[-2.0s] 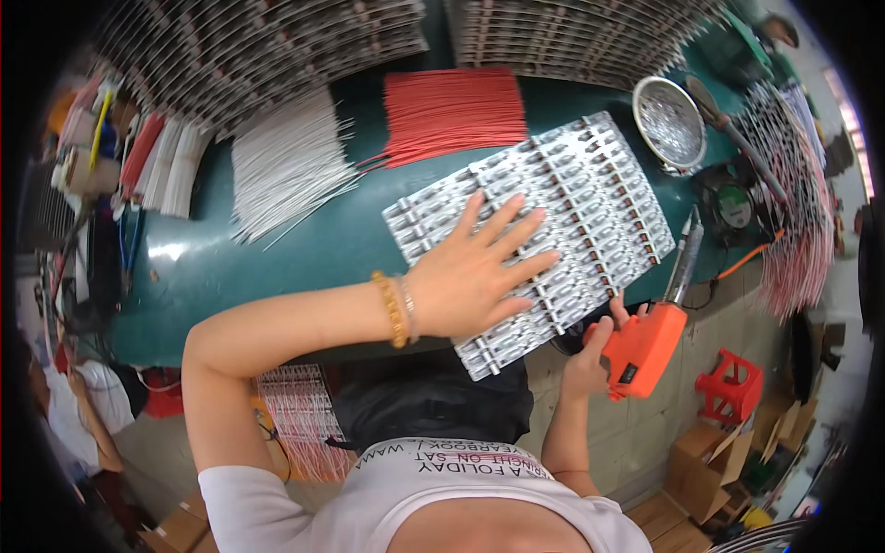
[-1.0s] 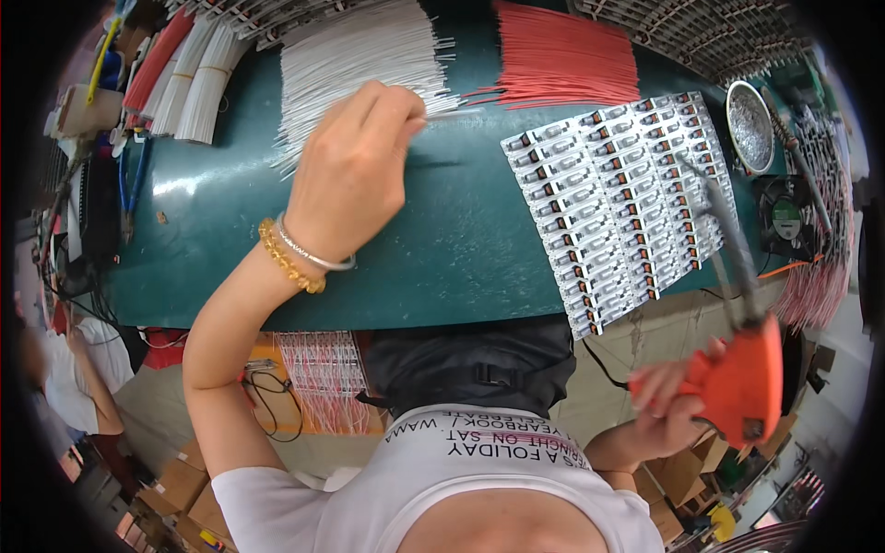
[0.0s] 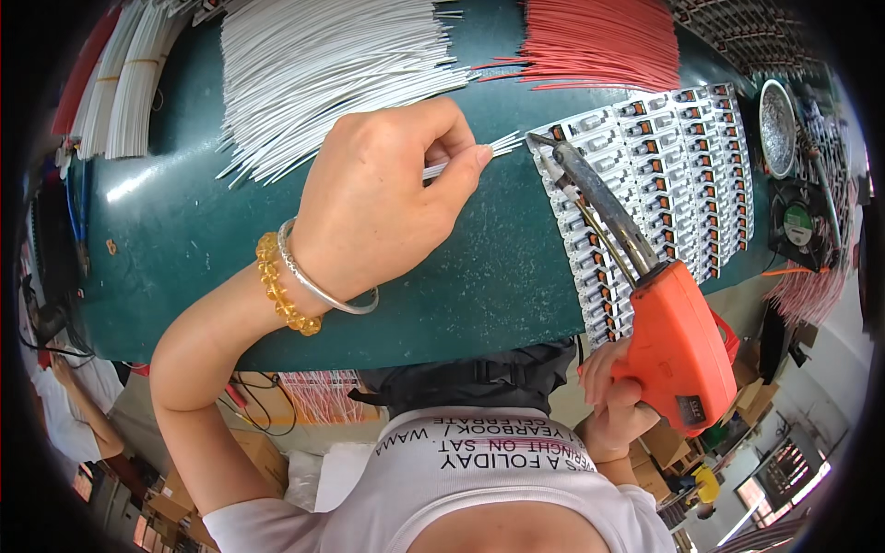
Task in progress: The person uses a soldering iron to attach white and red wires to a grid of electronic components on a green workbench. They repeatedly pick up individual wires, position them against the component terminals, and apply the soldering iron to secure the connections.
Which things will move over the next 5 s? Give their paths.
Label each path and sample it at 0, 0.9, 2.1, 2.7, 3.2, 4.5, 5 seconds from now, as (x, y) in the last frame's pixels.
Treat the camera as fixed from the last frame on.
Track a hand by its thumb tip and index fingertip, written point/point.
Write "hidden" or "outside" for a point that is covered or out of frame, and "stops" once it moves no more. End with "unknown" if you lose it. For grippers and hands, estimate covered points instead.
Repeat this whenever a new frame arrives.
orange soldering gun: (669, 307) (674, 322) (671, 340) (683, 353) (664, 352) (675, 369) (677, 354)
small bunch of white wires: (431, 170) (441, 186) (465, 205) (462, 211) (467, 217) (461, 211) (450, 194)
left hand: (479, 157)/(456, 159) (482, 174)/(472, 172) (497, 191)/(486, 186) (505, 205)/(494, 201) (503, 207)/(490, 209) (512, 228)/(511, 226) (391, 83)/(390, 74)
right hand: (604, 396)/(619, 328) (613, 400)/(627, 343) (606, 409)/(628, 344) (642, 428)/(641, 338) (621, 428)/(626, 353) (636, 441)/(641, 354) (646, 419)/(645, 347)

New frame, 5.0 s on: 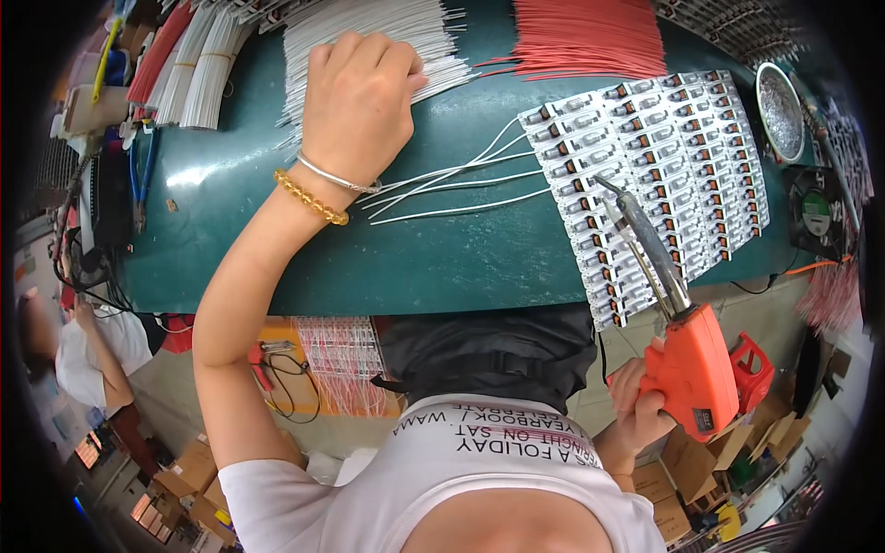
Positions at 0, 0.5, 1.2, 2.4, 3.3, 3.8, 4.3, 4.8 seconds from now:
orange soldering gun: (690, 339) (695, 355) (672, 357) (671, 359) (669, 380) (677, 385) (666, 382) (815, 357)
small bunch of white wires: (394, 90) (397, 112) (486, 227) (483, 228) (493, 241) (494, 241) (494, 240) (473, 241)
left hand: (417, 83)/(415, 74) (429, 115)/(427, 107) (515, 221)/(505, 223) (513, 223)/(503, 222) (514, 234)/(514, 237) (515, 234)/(515, 237) (515, 233)/(514, 235) (502, 229)/(502, 234)
right hand: (656, 405)/(658, 334) (657, 406)/(658, 345) (638, 406)/(643, 357) (622, 421)/(643, 349) (622, 422)/(607, 403) (618, 437)/(632, 380) (613, 422)/(612, 389) (775, 355)/(783, 312)

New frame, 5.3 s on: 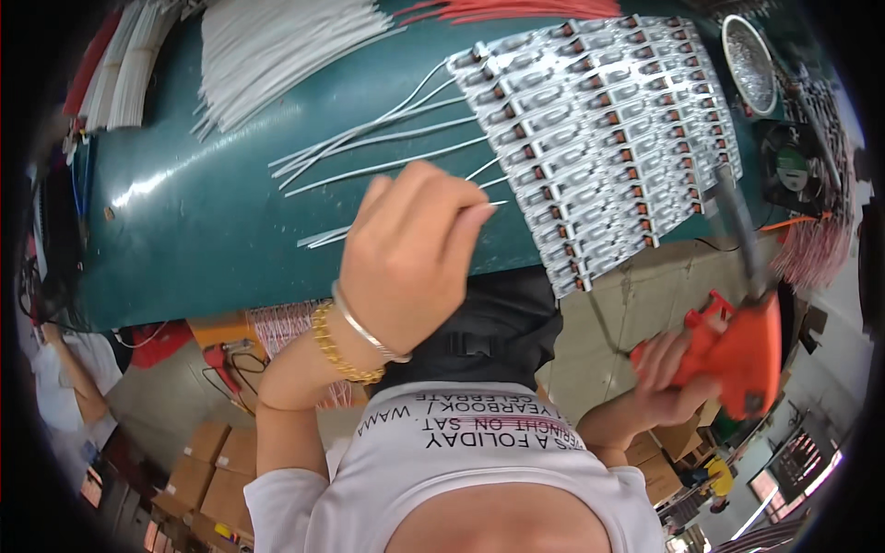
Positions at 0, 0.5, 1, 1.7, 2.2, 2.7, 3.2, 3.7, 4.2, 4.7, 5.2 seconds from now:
orange soldering gun: (748, 326) (653, 356) (653, 356) (672, 347) (658, 373) (660, 376) (658, 384) (656, 386) (663, 376) (663, 383) (638, 385)
small bunch of white wires: (401, 217) (413, 209) (414, 209) (409, 194) stops
small bunch of white wires: hidden hidden hidden (301, 37) (418, 238) (419, 235) (425, 247) (430, 246) (423, 250) (428, 257) (438, 257)
left hand: (463, 205)/(468, 203) (497, 206)/(498, 203) (491, 205)/(494, 202) (308, 23)/(304, 20) (485, 229)/(486, 231) (488, 227)/(486, 232) (496, 252)/(504, 251) (499, 248)/(503, 249) (479, 256)/(498, 249) (481, 261)/(496, 258) (511, 261)/(510, 267)
right hand: (719, 387)/(709, 301) (601, 406)/(592, 371) (607, 413)/(618, 341) (635, 406)/(636, 329) (626, 449)/(627, 360) (613, 438)/(618, 359) (611, 449)/(620, 370) (614, 439)/(618, 362) (629, 439)/(627, 357) (624, 440)/(624, 357) (576, 413)/(579, 398)

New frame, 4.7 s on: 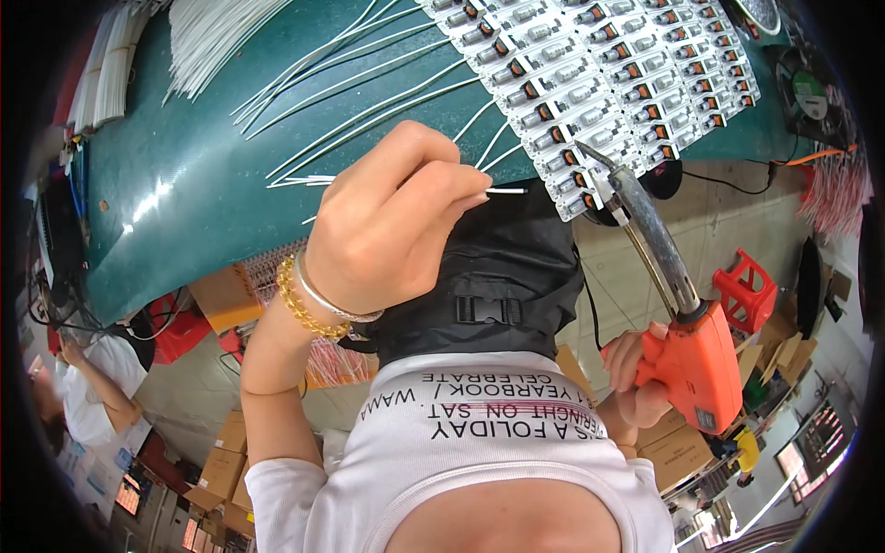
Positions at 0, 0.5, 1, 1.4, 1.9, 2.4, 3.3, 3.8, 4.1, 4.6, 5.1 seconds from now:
orange soldering gun: (697, 335) (667, 343) (690, 340) (689, 344) (673, 352) (681, 354) (697, 308) (692, 335) (678, 365) (681, 370) (713, 326)
small bunch of white wires: (401, 185) (416, 189) (413, 188) (413, 187) (430, 203) stops
single white wire: hidden hidden hidden hidden hidden hidden hidden (313, 91) (460, 241) (464, 243) (463, 267)
left hand: (465, 187)/(477, 177) (502, 187)/(498, 190) (497, 185)/(504, 185) (480, 209)/(496, 197) (517, 205)/(528, 199) (519, 204)/(530, 195) outside (368, 64)/(370, 51) (519, 220)/(525, 216) (516, 218)/(522, 214) (491, 111)/(492, 85)
right hand: (654, 406)/(650, 305) (599, 376)/(602, 359) (650, 407)/(646, 317) (653, 422)/(648, 313) (612, 387)/(605, 374) (621, 413)/(641, 332) (657, 368)/(659, 296) (657, 404)/(659, 316) (625, 400)/(624, 352) (617, 397)/(618, 364) (676, 376)/(674, 287)

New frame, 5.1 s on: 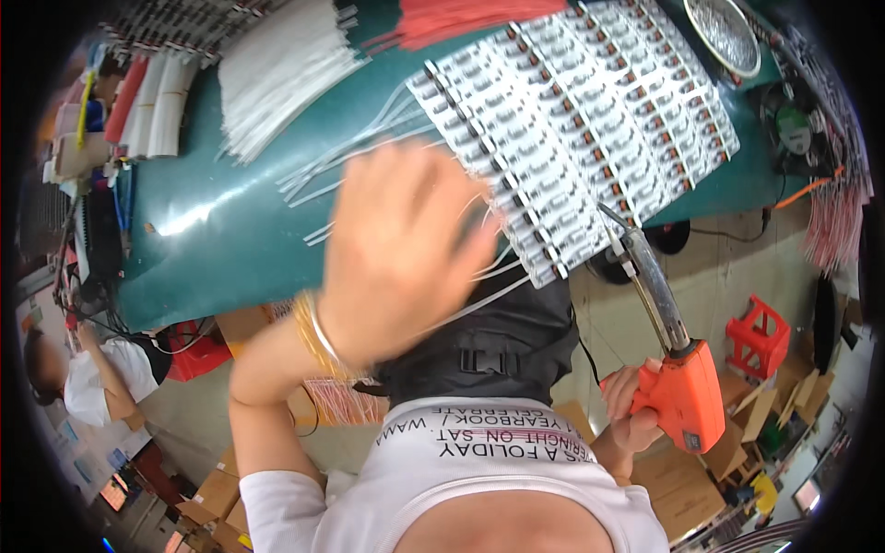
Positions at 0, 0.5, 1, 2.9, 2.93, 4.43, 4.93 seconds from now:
orange soldering gun: (684, 371) (693, 318) (715, 295) (636, 221) (638, 221) (645, 261) (644, 263)
small bunch of red wires: hidden (495, 5) outside (364, 135) (363, 133) (385, 154) (385, 154)
left hand: (476, 198)/(473, 180) outside outside (401, 109)/(384, 112) (401, 108)/(385, 109) (411, 137)/(398, 136) (409, 137)/(399, 135)
right hand: (647, 418)/(649, 338) (654, 369)/(654, 305) (668, 349)/(672, 272) (592, 327)/(600, 237) (595, 327)/(603, 236) (615, 364)/(608, 275) (611, 363)/(609, 271)

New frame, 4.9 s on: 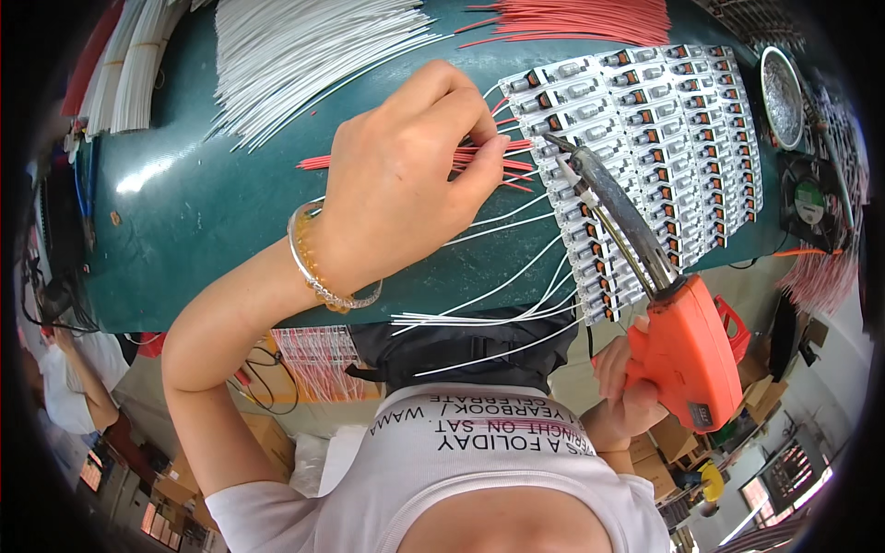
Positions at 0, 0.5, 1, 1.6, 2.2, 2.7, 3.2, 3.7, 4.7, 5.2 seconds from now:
orange soldering gun: (680, 317) (680, 334) (679, 335) (686, 346) (681, 345) (685, 352) (664, 351) (681, 359) (658, 362) (676, 372)
small bunch of red wires: (449, 160) (455, 179) (456, 182) (459, 199) (459, 208) (460, 216) (475, 223) (472, 222) (478, 241) (484, 242)
left hand: (482, 145)/(473, 142) (497, 168)/(491, 159) (493, 168)/(486, 162) (503, 189)/(501, 180) unknown
right hand: (647, 403)/(642, 309) (648, 403)/(639, 319) (637, 414)/(638, 323) (647, 420)/(645, 325) (642, 419)/(641, 339) (639, 421)/(647, 341) (615, 423)/(632, 352) (639, 427)/(644, 342) (616, 417)/(607, 381) (629, 436)/(639, 348)

